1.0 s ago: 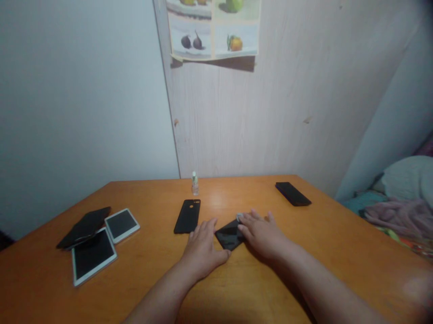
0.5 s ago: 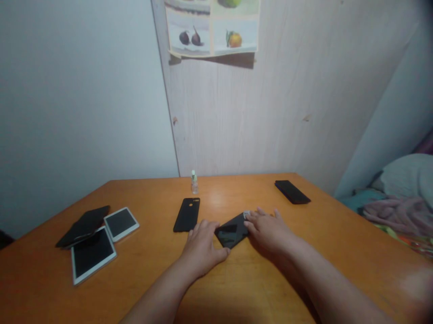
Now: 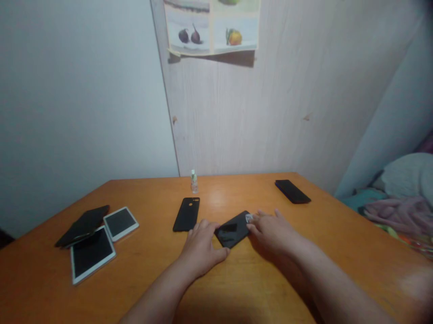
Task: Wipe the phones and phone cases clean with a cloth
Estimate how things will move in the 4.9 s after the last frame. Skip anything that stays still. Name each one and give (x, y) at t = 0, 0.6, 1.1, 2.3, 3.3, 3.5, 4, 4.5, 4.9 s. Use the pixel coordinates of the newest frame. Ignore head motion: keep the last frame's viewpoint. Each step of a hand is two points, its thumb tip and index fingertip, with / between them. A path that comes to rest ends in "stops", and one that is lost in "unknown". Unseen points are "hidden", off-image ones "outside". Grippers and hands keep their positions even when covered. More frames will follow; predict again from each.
small white wiping cloth: (249, 219) (236, 233) (227, 239) (237, 217) (241, 214) (216, 231) (219, 235) (223, 238) (227, 238)
left hand: (225, 251)/(221, 230) (225, 250)/(222, 230) (226, 250)/(220, 226) (225, 251)/(217, 219) (226, 251)/(217, 221) (224, 249)/(217, 221) (226, 252)/(218, 222) (229, 254)/(220, 223) (228, 256)/(221, 227)
right hand: (246, 228)/(245, 228) (239, 241)/(242, 247) (232, 247)/(229, 246) (238, 224)/(234, 218) (237, 224)/(235, 216) (223, 242)/(216, 232) (226, 244)/(220, 236) (229, 246)/(224, 240) (234, 249)/(229, 242)

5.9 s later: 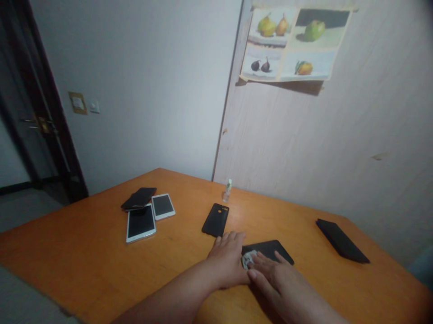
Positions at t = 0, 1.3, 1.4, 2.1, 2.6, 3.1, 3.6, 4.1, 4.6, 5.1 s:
black smartphone: (267, 253) (269, 249) (259, 257) (258, 257) (273, 250) (272, 251) (271, 248) (272, 251) stops
small white wiping cloth: (248, 259) (247, 249) (262, 244) (264, 240) (255, 247) (250, 248) (251, 245) (250, 249) (252, 253) (260, 261)
left hand: (255, 277)/(248, 238) (254, 276)/(248, 239) (254, 279)/(248, 238) (255, 279)/(248, 239) (254, 280)/(249, 239) (253, 277)/(249, 240) (253, 278)/(249, 241) (254, 277)/(249, 240) (254, 279)/(249, 249) (256, 280)/(249, 251)
right hand: (251, 272)/(244, 266) (252, 262)/(245, 253) (263, 255)/(259, 247) (265, 255)/(261, 244) (258, 261)/(255, 249) (254, 265)/(248, 252) (257, 258)/(249, 249) (251, 264)/(243, 254) (257, 267)/(250, 256) (263, 269)/(261, 277)

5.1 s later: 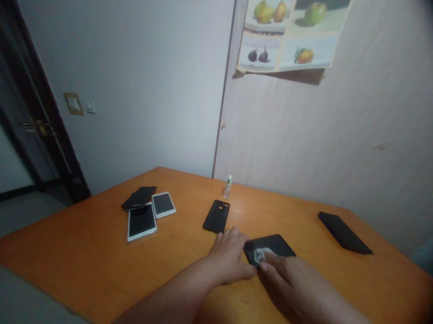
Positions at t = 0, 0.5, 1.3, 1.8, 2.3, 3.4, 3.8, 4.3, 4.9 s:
small white wiping cloth: (261, 256) (258, 261) (250, 254) (259, 243) (272, 235) (285, 242) (292, 259) (291, 257) (293, 260)
left hand: (257, 275)/(251, 246) (258, 274)/(250, 247) (255, 269)/(251, 248) (258, 274)/(252, 249) (260, 272)/(252, 246) (254, 260)/(250, 236) (260, 261)/(251, 239) stops
right hand: (264, 264)/(262, 271) (257, 271)/(263, 286) (250, 268)/(246, 271) (257, 255)/(252, 249) (268, 244)/(267, 236) (291, 244)/(288, 244) (286, 250)/(291, 254) (282, 247)/(292, 252) (281, 247)/(296, 255)

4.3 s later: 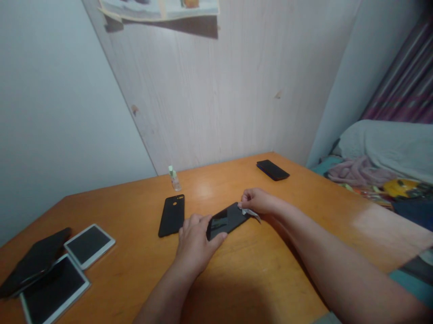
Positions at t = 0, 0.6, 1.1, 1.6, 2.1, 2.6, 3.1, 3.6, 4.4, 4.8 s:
black smartphone: (227, 221) (227, 220) (228, 220) (228, 220) (228, 221) (228, 221) (227, 221) (227, 220) (220, 224) (218, 224)
small white wiping cloth: (247, 212) (249, 213) (253, 215) (249, 212) (244, 207) (241, 207) (241, 207) (244, 209) (224, 212) (225, 210)
right hand: (239, 208)/(246, 207) (238, 209)/(250, 208) (238, 210)/(249, 209) (237, 207)/(249, 207) (240, 205)/(245, 205) (237, 206)/(246, 206) (236, 206)/(247, 208) (241, 207)/(248, 209) (228, 223)/(226, 223) (221, 226)/(223, 218)

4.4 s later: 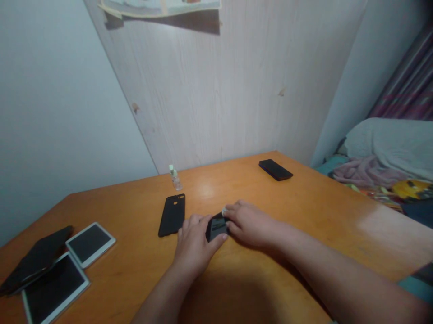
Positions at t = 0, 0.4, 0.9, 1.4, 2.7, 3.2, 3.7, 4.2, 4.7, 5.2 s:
black smartphone: (221, 224) (218, 224) (233, 213) (233, 211) (219, 227) (227, 216) (229, 215) (229, 217) (228, 218) (226, 222)
small white wiping cloth: (224, 212) (225, 210) (215, 218) (216, 217) (219, 209) (212, 216) (217, 215) (213, 228) (223, 223) (232, 213)
left hand: (222, 235)/(214, 220) (221, 235)/(213, 219) (219, 235)/(213, 220) (220, 235)/(213, 220) (220, 246)/(206, 214) (218, 245)/(204, 213) (221, 246)/(211, 222) (223, 247)/(216, 231) stops
right hand: (229, 224)/(226, 224) (221, 227)/(223, 219) (215, 235)/(216, 222) (216, 236)/(215, 221) (217, 228)/(215, 214) (212, 240)/(210, 220) (219, 243)/(218, 216) (220, 251)/(216, 225) (226, 242)/(225, 223) (231, 235)/(230, 220)

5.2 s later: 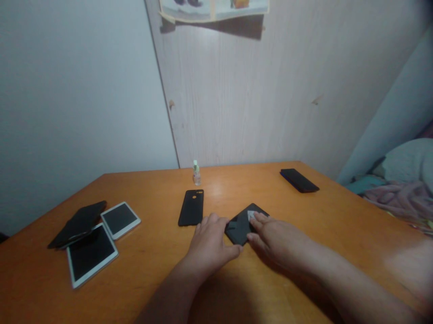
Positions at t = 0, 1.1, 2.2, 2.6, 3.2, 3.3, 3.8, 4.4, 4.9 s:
black smartphone: (245, 224) (248, 222) (246, 224) (245, 224) (246, 223) (246, 222) (244, 213) (240, 214) (247, 219)
small white wiping cloth: (252, 216) (236, 236) (250, 219) (257, 210) (265, 209) (265, 208) (261, 204) (257, 199) (260, 196)
left hand: (240, 249)/(233, 229) (232, 246)/(233, 230) (242, 252)/(233, 229) (241, 249)/(233, 228) (240, 247)/(232, 228) (239, 246)/(233, 228) (237, 227)/(234, 232) (232, 221)/(232, 229) (242, 224)/(243, 224)
right hand: (249, 238)/(247, 222) (255, 260)/(233, 236) (259, 240)/(246, 224) (263, 222)/(257, 224) (269, 212)/(267, 213) (266, 211)/(266, 212) (259, 195)/(259, 199) (257, 193)/(256, 194) (262, 190)/(257, 193)

